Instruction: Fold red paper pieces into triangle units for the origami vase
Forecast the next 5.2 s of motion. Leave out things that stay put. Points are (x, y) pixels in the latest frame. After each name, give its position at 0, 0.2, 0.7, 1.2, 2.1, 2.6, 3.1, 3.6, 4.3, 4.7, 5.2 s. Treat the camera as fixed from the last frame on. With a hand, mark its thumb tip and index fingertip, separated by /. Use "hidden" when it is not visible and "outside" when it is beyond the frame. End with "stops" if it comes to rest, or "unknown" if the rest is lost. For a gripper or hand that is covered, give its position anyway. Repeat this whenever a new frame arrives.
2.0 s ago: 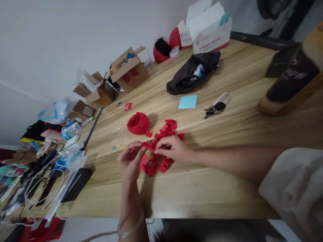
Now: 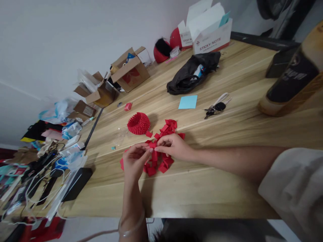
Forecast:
small folded red paper piece: (153, 147) (154, 148) (155, 150) (155, 150) (157, 152) (158, 152) (158, 152) (158, 152) (158, 152) (156, 150) (155, 150)
left hand: (153, 150)/(148, 146) (154, 151)/(150, 147) (154, 150)/(151, 146) (155, 150)/(152, 147) (158, 153)/(157, 150) (158, 153)/(158, 150) (159, 153)/(158, 150) (158, 153)/(158, 150) (158, 152)/(159, 149) (157, 151)/(155, 147) (154, 150)/(152, 146)
right hand: (153, 151)/(156, 150) (154, 150)/(157, 152) (154, 147)/(158, 151) (154, 147)/(158, 153) (157, 150)/(161, 155) stops

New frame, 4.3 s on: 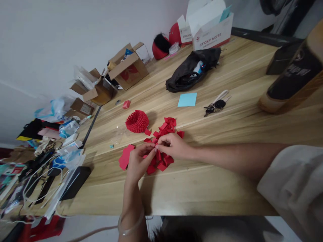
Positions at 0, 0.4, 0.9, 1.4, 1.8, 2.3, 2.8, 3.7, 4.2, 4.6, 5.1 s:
left hand: (157, 150)/(158, 147) (156, 149)/(154, 146) (153, 148)/(151, 145) (153, 148)/(151, 144) (153, 148)/(152, 146) (154, 150)/(153, 147) (154, 149)/(153, 148) (155, 150)/(154, 149) (155, 150)/(154, 149) stops

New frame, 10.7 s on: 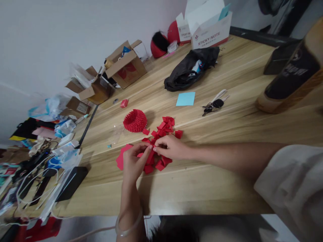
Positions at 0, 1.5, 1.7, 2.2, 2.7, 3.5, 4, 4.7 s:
small folded red paper piece: (152, 150) (152, 148) (152, 148) (152, 148) (152, 148) (153, 142) (154, 142) (149, 139)
left hand: (152, 147)/(151, 146) (152, 148)/(150, 144) (152, 148)/(150, 145) (151, 148)/(151, 145) (151, 148)/(150, 144) (151, 148)/(149, 145) (152, 149)/(150, 144) (151, 148)/(146, 140)

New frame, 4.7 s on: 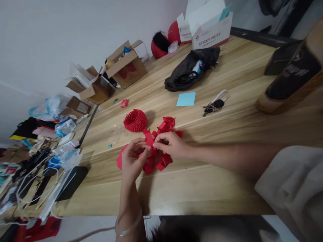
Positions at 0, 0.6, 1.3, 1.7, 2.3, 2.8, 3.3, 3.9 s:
small folded red paper piece: (149, 139) (146, 143) (150, 145) (149, 146) (150, 144) stops
left hand: (152, 148)/(146, 140) (150, 148)/(143, 136) (150, 147)/(150, 145) (151, 148)/(148, 145) (151, 149)/(149, 143) (150, 148)/(149, 144) (150, 148)/(151, 144) (151, 148)/(150, 148)
right hand: (154, 146)/(156, 149) (153, 148)/(156, 151) (152, 148)/(151, 150) (152, 150)/(149, 149) (153, 146)/(153, 146) (152, 147)/(154, 146) (152, 147)/(155, 147) (152, 146)/(156, 148)

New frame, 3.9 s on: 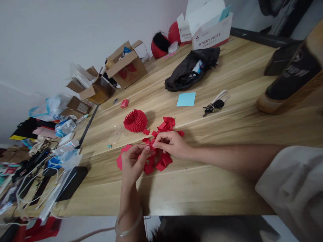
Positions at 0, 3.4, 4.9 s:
right hand: (152, 146)/(156, 149) (154, 137)/(161, 151) (152, 148)/(152, 140)

